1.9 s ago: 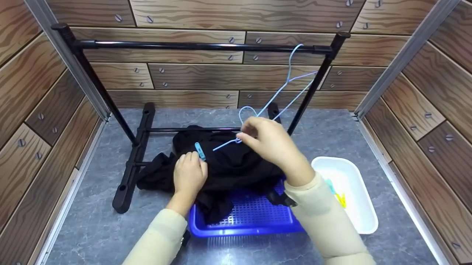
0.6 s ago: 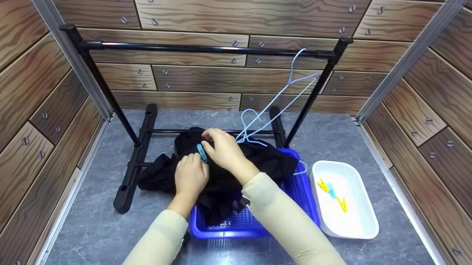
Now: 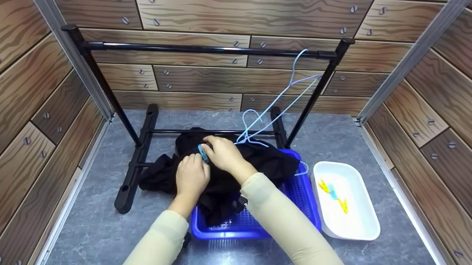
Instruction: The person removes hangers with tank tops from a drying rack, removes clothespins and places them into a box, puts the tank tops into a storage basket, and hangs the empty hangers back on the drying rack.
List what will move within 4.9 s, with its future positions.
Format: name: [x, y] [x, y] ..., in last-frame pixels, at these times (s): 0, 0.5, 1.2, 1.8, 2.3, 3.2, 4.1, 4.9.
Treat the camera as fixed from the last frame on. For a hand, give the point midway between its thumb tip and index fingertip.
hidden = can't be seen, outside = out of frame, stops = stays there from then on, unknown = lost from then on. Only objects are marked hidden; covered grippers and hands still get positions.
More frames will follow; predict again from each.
blue clothespin: [203, 152] [200, 150] [204, 155] [205, 151] [208, 146] [221, 135] [275, 125] [333, 133]
right hand: [211, 145] [207, 149] [209, 151] [212, 145] [214, 143] [226, 136] [282, 124] [341, 131]

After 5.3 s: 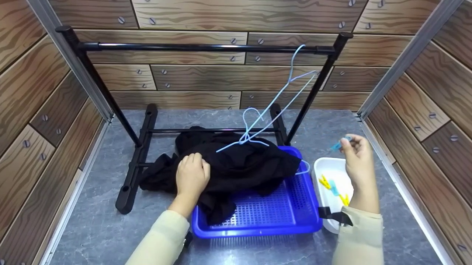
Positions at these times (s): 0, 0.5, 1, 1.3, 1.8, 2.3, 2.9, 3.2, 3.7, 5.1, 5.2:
blue clothespin: [339, 144] [345, 163] [343, 174] [344, 181] [343, 188] stops
right hand: [347, 141] [352, 158] [347, 170] [347, 176] [346, 183] [346, 184] [346, 183] [347, 182] [348, 179] [345, 165] [344, 163]

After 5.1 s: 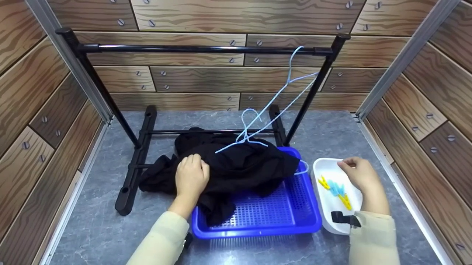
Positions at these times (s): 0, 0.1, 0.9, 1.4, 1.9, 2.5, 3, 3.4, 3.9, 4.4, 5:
light blue wire hanger: [246, 141] [246, 141] [246, 141] [246, 141] [246, 141] [246, 141] [246, 141] [246, 141] [242, 141] [241, 139] [232, 140]
right hand: [344, 165] [343, 163] [316, 152] [301, 152] [289, 151] [277, 154] [276, 156] [280, 154] [288, 157] [296, 157] [297, 156]

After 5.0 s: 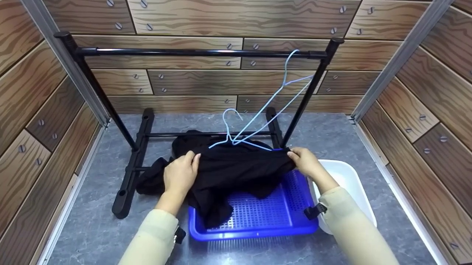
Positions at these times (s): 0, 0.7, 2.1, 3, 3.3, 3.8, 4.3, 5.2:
right hand: [293, 158] [297, 158] [292, 157] [279, 165] [273, 172] [274, 178] [289, 164] [290, 156]

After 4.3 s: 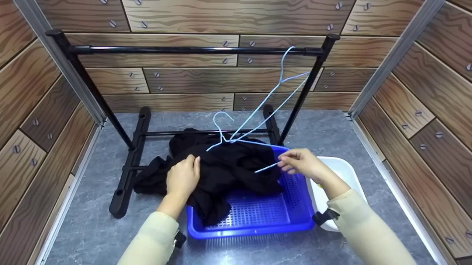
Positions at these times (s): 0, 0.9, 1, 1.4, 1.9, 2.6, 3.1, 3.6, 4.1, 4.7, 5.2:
light blue wire hanger: [223, 143] [227, 146] [228, 146] [229, 146] [229, 145] [238, 143] [241, 142] [248, 142] [252, 141] stops
left hand: [204, 164] [206, 165] [206, 165] [206, 165] [204, 166] [201, 166] [198, 166] [195, 168] [193, 171] [195, 177] [197, 177]
right hand: [286, 162] [287, 154] [285, 156] [285, 157] [286, 155] [294, 153] [297, 153] [302, 152] [306, 152] stops

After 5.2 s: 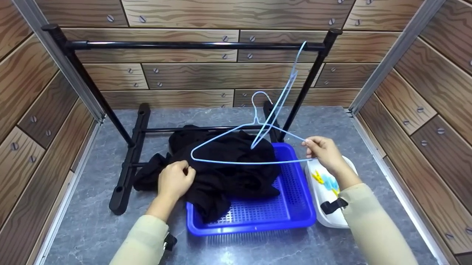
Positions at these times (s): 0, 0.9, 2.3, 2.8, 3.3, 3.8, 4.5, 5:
light blue wire hanger: [254, 136] [249, 138] [241, 144] stops
left hand: [197, 174] [199, 163] [201, 157] [199, 158] stops
right hand: [308, 146] [303, 148] [293, 152] [296, 152] [307, 144] [317, 119] [325, 68] [316, 56]

